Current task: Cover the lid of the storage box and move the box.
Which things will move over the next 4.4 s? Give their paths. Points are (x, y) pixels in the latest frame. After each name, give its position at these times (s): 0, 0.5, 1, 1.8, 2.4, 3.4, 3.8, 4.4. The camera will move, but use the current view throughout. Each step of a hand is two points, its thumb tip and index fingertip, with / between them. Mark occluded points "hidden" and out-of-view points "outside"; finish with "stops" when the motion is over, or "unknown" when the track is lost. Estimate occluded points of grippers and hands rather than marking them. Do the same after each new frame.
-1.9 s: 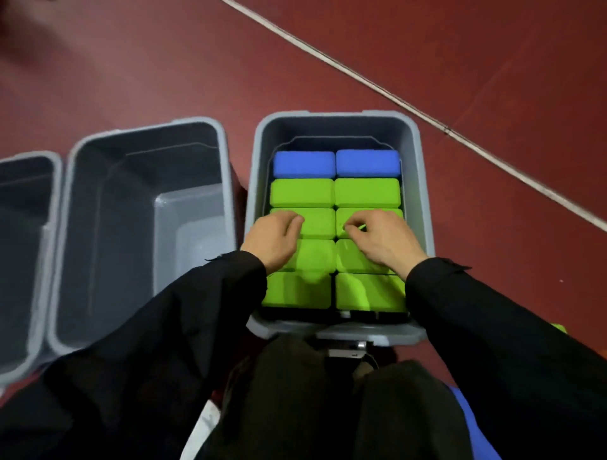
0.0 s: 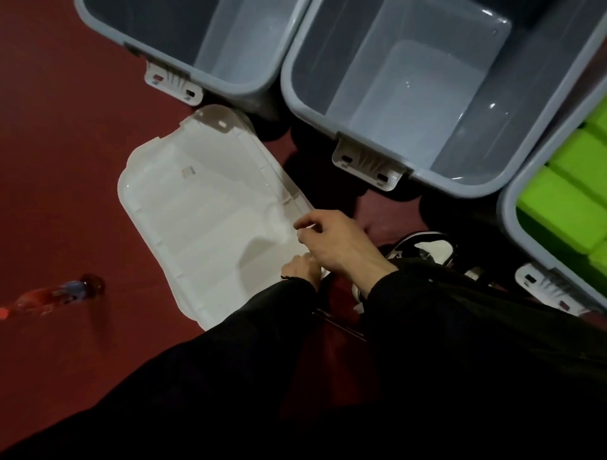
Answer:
white box lid: (218, 228) (216, 229) (213, 232) (251, 176) hidden outside outside outside
grey storage box: (569, 209) (569, 209) (569, 209) (569, 209) (569, 209) (569, 209) (582, 211) (594, 245)
right hand: (303, 230)/(293, 225) (293, 238)/(286, 230) (289, 224)/(288, 215) (150, 284)/(156, 258) unknown

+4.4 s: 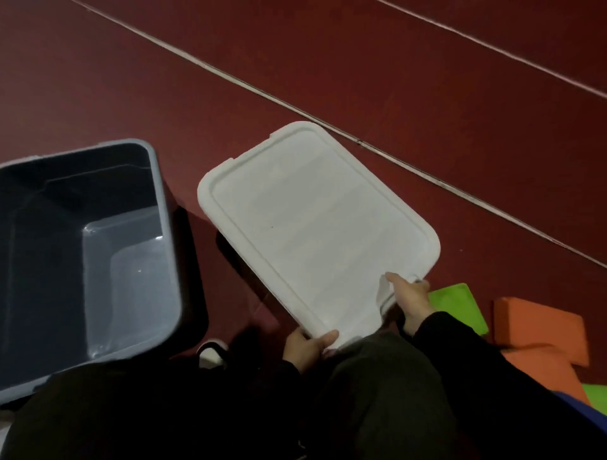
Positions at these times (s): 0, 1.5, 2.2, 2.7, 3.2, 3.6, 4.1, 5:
white box lid: (319, 232) (354, 252) (345, 247) (348, 243) (383, 154) (397, 114) stops
grey storage box: (313, 266) (348, 276) (339, 275) (340, 270) (374, 183) (388, 145) (393, 157) (393, 157)
grey storage box: (85, 266) (85, 266) (85, 266) (85, 266) (85, 266) (85, 266) (85, 266) (113, 257)
left hand: (338, 336)/(331, 337) (256, 236)/(242, 229) (241, 244)/(236, 219) (310, 277)/(322, 295) (340, 178)/(336, 186) (362, 131)/(356, 144) (323, 168)/(324, 170) (142, 262)/(136, 252)
right hand: (385, 277)/(412, 282) (446, 284)/(459, 276) (441, 289)/(450, 271) (396, 306)/(385, 304) (416, 200)/(404, 208) (427, 151)/(418, 166) (373, 176)/(364, 177) (197, 313)/(189, 301)

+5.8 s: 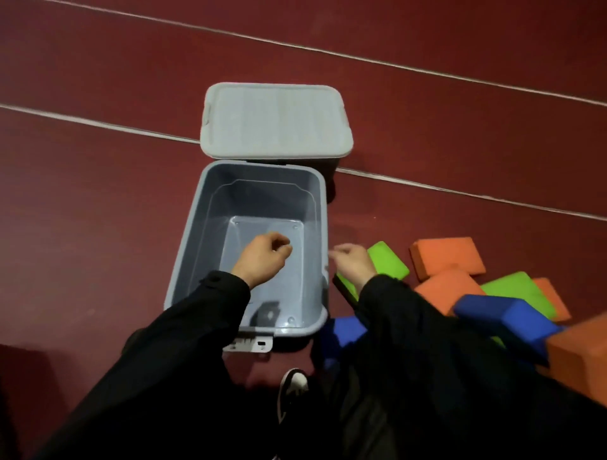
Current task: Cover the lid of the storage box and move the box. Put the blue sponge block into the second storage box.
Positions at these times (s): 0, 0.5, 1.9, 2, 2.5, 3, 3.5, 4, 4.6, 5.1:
blue sponge block: (506, 322) (506, 322) (417, 251) (408, 246) (361, 247) (370, 269) (370, 252) (318, 206) (223, 277) (226, 302)
blue sponge block: (341, 337) (341, 337) (341, 337) (341, 337) (347, 343) (341, 349) (378, 325) (412, 235) (296, 257) (286, 281)
left hand: (288, 246)/(288, 245) (382, 276)/(382, 275) (412, 260)/(427, 191) (415, 252)/(401, 179) (366, 253)/(347, 222) (368, 272)/(356, 240) (370, 256)/(348, 225) (309, 225)/(270, 179) (223, 297)/(216, 253) (214, 298)/(217, 280)
right hand: (329, 255)/(333, 250) (429, 295)/(427, 298) (495, 272)/(518, 245) (500, 271)/(519, 249) (393, 324)/(402, 326) (374, 327)/(399, 334) (390, 322)/(425, 314) (427, 256)/(479, 223) (298, 267)/(321, 226) (291, 299)/(284, 256)

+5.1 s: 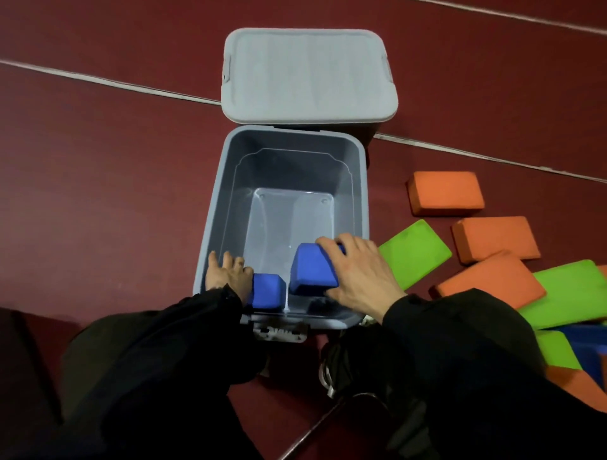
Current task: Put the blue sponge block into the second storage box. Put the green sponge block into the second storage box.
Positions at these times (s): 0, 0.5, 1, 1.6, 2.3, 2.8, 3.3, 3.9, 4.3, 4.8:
blue sponge block: (256, 291) (260, 286) (265, 287) (253, 277) stops
blue sponge block: (321, 268) (315, 287) (317, 285) (322, 277) stops
green sponge block: (413, 254) (413, 254) (413, 254) (413, 254) (393, 256) (406, 252) (425, 227) (354, 147) (264, 216) (263, 249)
green sponge block: (564, 294) (564, 294) (564, 294) (564, 294) (564, 294) (553, 299) (586, 286) (531, 151) (339, 200) (325, 244)
left hand: (242, 286)/(244, 265) (245, 304)/(258, 264) (275, 296)/(269, 272) (353, 238)/(354, 226) (409, 254)/(373, 261) (421, 268)/(413, 266) (453, 238)/(416, 232) (355, 165)/(317, 120) (259, 237)/(255, 196) (260, 268)/(266, 227)
right hand: (330, 293)/(322, 244) (311, 308)/(310, 264) (299, 298)/(310, 263) (373, 218)/(371, 219) (526, 269)/(530, 264) (564, 285)/outside (601, 291)/outside (567, 183)/outside (352, 218)/(376, 169) (324, 263)/(329, 224)

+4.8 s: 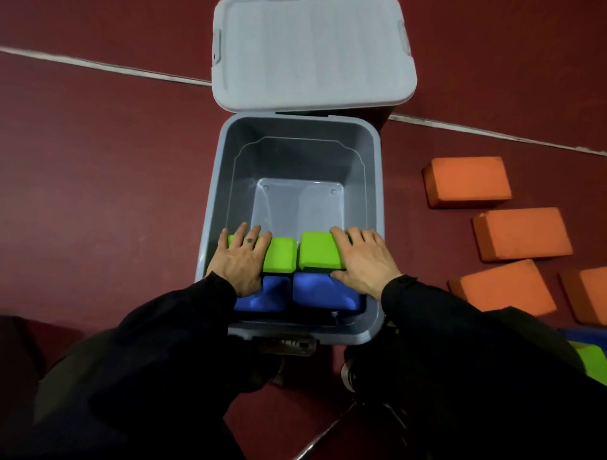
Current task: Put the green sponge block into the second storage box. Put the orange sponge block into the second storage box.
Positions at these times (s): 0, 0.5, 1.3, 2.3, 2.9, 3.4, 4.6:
orange sponge block: (503, 288) (503, 288) (503, 288) (466, 301) (473, 243) (504, 256) (271, 219)
orange sponge block: (509, 361) (509, 361) (509, 361) (509, 361) (509, 361) (509, 344) (325, 194)
left hand: (261, 280)/(265, 233) (296, 271)/(278, 242) (464, 281)/(451, 264) (437, 300)/(425, 289) (476, 242)/(430, 234) (491, 263)/(450, 236) (263, 251)/(260, 198)
right hand: (330, 275)/(335, 231) (304, 275)/(322, 237) (512, 293)/(516, 302) (487, 290)/(518, 303) (548, 280)/(548, 289) (537, 368)/(560, 344) (329, 211)/(339, 163)

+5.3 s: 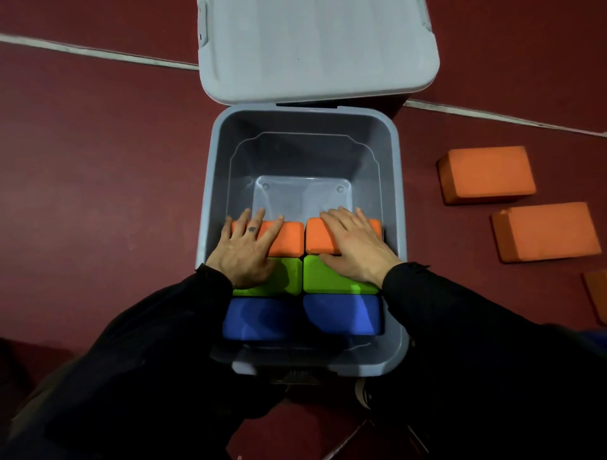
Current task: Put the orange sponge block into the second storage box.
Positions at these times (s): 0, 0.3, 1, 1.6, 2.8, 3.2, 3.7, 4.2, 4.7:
orange sponge block: (487, 175) (487, 175) (487, 175) (493, 169) (261, 142) (266, 180) (277, 191) (275, 196) (274, 204)
orange sponge block: (545, 231) (545, 231) (545, 231) (537, 230) outside (382, 171) (348, 181) (345, 195) (338, 201)
left hand: (273, 260)/(277, 215) (293, 254)/(274, 216) (482, 194)/(473, 180) (485, 176)/(448, 177) (244, 199)/(22, 62) (241, 213)/(226, 152) (259, 206)/(277, 177) (288, 226)/(286, 184) (330, 208)/(318, 175)
right hand: (320, 256)/(323, 211) (301, 253)/(321, 213) (513, 199)/(509, 200) (557, 223)/(596, 235) outside (393, 189)/(437, 117) (347, 208)/(351, 154) (340, 213)/(335, 184) (362, 199)/(352, 192)

